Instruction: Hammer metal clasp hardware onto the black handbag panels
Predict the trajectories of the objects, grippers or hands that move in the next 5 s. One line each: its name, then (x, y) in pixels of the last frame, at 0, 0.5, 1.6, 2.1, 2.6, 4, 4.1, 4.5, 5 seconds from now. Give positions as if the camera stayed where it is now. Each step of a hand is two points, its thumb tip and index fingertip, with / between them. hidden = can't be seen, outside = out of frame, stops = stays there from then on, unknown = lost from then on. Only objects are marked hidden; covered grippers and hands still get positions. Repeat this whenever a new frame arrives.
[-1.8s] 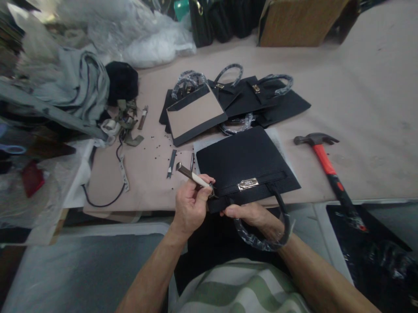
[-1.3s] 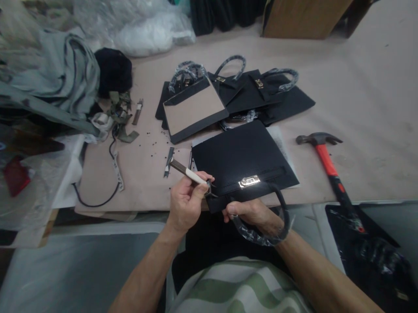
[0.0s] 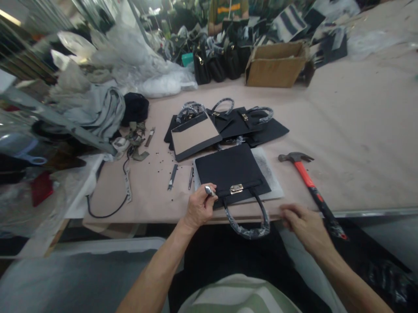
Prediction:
black handbag panel with wrapped handle: (231, 176) (231, 176) (231, 176) (231, 176) (232, 176) (217, 174) (217, 174) (217, 176) (215, 181)
red and black claw hammer: (310, 184) (314, 191) (254, 201) (306, 182) (309, 189) stops
two-pronged metal punch: (210, 191) (213, 190) (214, 190) (211, 192) (195, 185) (217, 171) (218, 171) (218, 172) (221, 173)
left hand: (214, 195)/(216, 193) (214, 196)/(218, 191) (214, 195)/(217, 194) (214, 195)/(217, 191) (208, 189)/(209, 186) (230, 177)/(231, 176) (231, 177)/(232, 177) (231, 179)/(232, 177) (231, 181)/(233, 179)
right hand: (282, 211)/(279, 211) (297, 175)/(307, 183) (254, 201)/(275, 212) (301, 179)/(301, 183) (260, 188)/(264, 184) (242, 189)/(239, 192) (242, 189)/(239, 191) (241, 188)/(239, 192) (242, 198)/(238, 199)

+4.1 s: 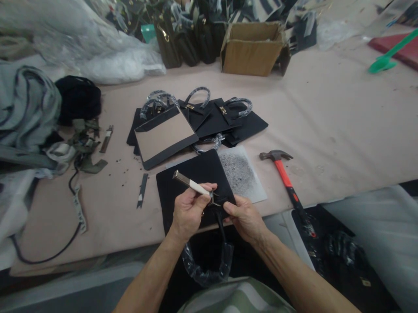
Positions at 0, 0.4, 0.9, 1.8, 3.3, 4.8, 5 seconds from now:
red and black claw hammer: (287, 184) (287, 184) (287, 184) (287, 184) (288, 186) (290, 216) (314, 189)
two-pronged metal punch: (194, 185) (195, 187) (199, 187) (203, 185) (216, 194) stops
left hand: (210, 193)/(211, 190) (210, 195)/(211, 191) (211, 194)/(213, 190) (213, 191)/(215, 187) (217, 199)/(221, 195) stops
right hand: (224, 205)/(220, 204) (222, 204)/(221, 205) (224, 215)/(221, 213) (224, 213)/(224, 214) (288, 190)/(289, 188) (295, 228)/(310, 236) (304, 194)/(311, 210)

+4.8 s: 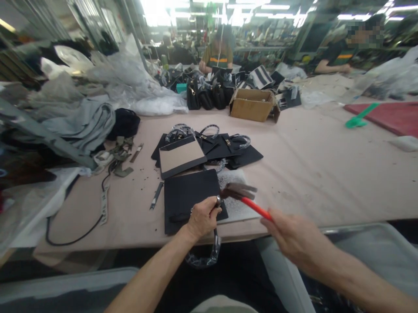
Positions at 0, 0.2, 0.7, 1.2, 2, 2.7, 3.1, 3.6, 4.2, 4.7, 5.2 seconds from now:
black handbag panel with wrapped handle: (193, 198) (193, 198) (193, 198) (195, 195) (194, 198) (204, 196) stops
red and black claw hammer: (270, 217) (291, 203) (274, 205) stops
two-pronged metal punch: (217, 202) (219, 201) (218, 202) (135, 191) (134, 205) stops
flat metal chisel punch: (157, 195) (157, 195) (157, 195) (157, 195) (157, 195) (157, 195) (157, 195) (156, 190) (143, 192) (188, 197) (191, 206)
left hand: (217, 207)/(221, 205) (217, 207)/(221, 205) (220, 207)/(223, 204) (141, 198)/(139, 203) (168, 223)/(178, 224) (189, 216)/(188, 205) (193, 213)/(189, 202) (158, 197)/(157, 194) (156, 195)/(149, 195) (196, 200)/(191, 196) (198, 208)/(200, 204)
right hand: (267, 215)/(280, 226) (279, 201)/(287, 217) (229, 210)/(226, 198) (217, 214)/(214, 205) (221, 210)/(213, 214) (222, 212)/(217, 206) (215, 219)/(214, 201) (214, 215)/(214, 199) (213, 220)/(214, 201) stops

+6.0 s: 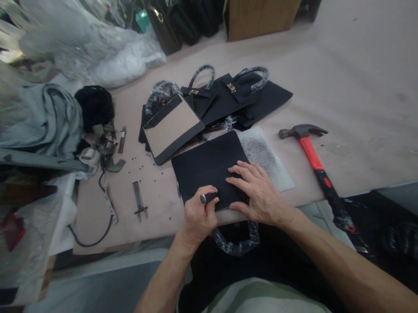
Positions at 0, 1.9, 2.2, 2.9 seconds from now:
red and black claw hammer: (318, 169) (299, 232) (283, 224) (317, 173)
right hand: (230, 204)/(226, 181) (304, 239)/(328, 248) (284, 230)/(306, 238) (278, 175)/(276, 161)

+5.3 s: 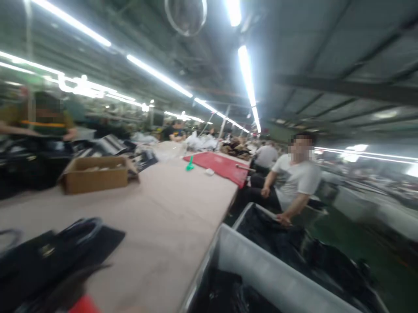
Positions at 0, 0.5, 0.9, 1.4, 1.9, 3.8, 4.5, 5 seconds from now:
red and black claw hammer: hidden hidden outside outside outside hidden hidden (139, 311)

